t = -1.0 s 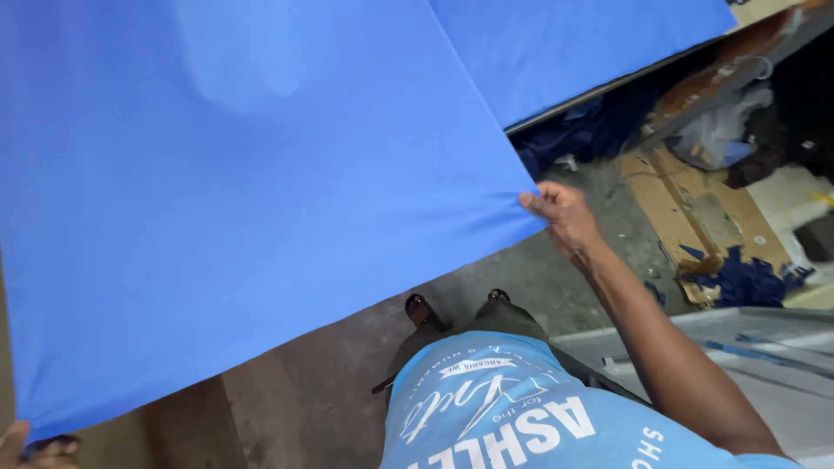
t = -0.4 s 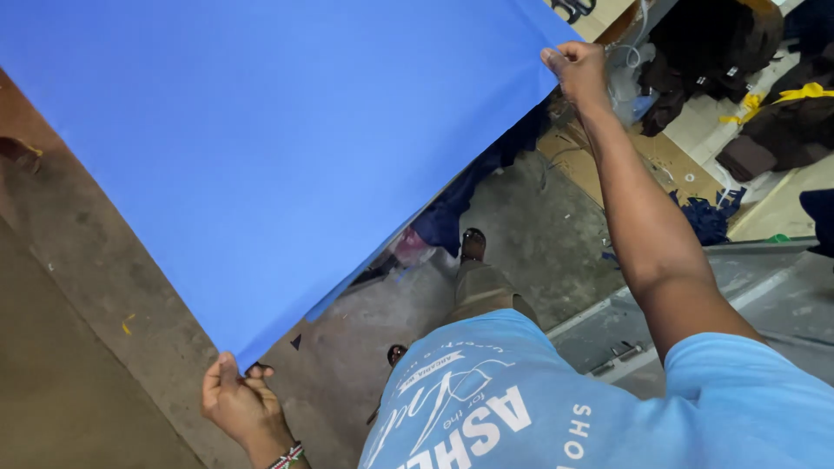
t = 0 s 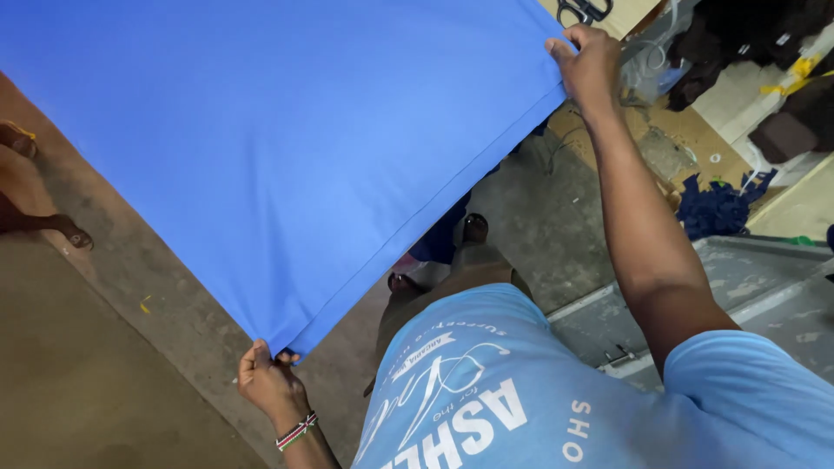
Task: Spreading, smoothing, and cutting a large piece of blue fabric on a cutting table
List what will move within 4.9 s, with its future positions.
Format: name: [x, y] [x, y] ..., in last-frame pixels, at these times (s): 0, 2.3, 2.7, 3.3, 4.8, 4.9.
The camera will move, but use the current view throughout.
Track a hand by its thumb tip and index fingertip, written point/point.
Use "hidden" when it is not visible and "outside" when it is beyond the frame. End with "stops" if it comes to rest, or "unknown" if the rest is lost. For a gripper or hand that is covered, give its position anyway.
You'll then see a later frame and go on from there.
large blue fabric sheet: [274, 117] [390, 132] [361, 87] [253, 88] [259, 30] [257, 23]
left hand: [260, 344]/[266, 351] [277, 299]/[263, 284] [245, 304]/[226, 278] [239, 308]/[219, 286] [291, 227]/[272, 214] [395, 186]/[379, 152]

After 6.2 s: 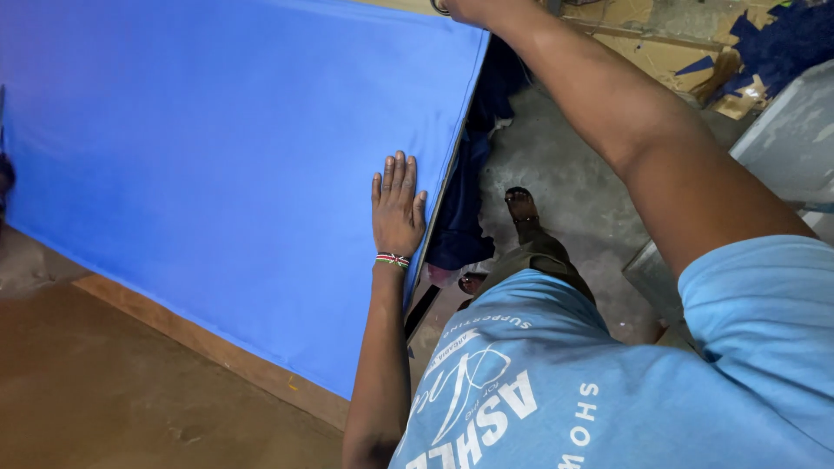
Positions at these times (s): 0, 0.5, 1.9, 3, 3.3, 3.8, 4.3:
black-handled tailor's scissors: hidden hidden [380, 259] [395, 215] [405, 210] [412, 198] [427, 164]
left hand: [425, 191]/[412, 158] [422, 185]/[412, 151] [404, 187]/[421, 159] [400, 190]/[411, 161] [402, 188]/[410, 160] [400, 189]/[408, 162] [396, 193]/[405, 164]

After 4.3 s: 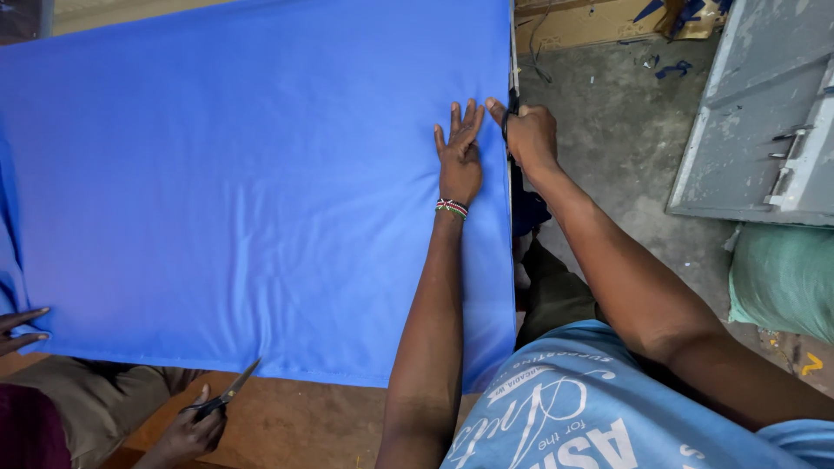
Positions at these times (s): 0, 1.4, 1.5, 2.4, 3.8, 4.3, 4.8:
black-handled tailor's scissors: [513, 83] [566, 14] outside outside outside outside hidden
left hand: [474, 144]/[482, 102] [523, 147]/[503, 98] [519, 145]/[504, 96] [445, 275]/[420, 271] [498, 366]/[476, 365] [490, 461]/[479, 452] outside
right hand: [492, 100]/[511, 132] [541, 51]/[565, 73] [548, 26]/[578, 38] outside [519, 355]/[501, 356] [519, 413]/[498, 416] outside

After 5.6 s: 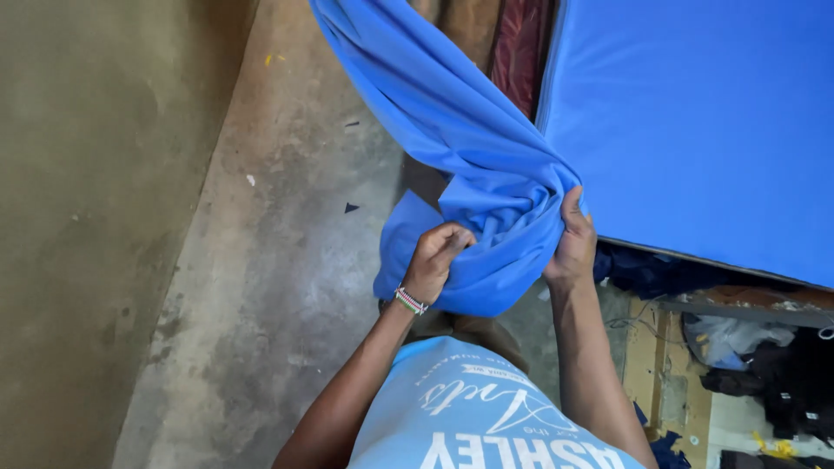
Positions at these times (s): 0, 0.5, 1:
long gathered blue fabric: [476, 176] [520, 198] [454, 192]
left hand: [465, 227]/[474, 228] [452, 257]/[456, 253] [420, 261]/[428, 227]
right hand: [581, 183]/[556, 184] [586, 222]/[566, 213] [505, 292]/[505, 256]

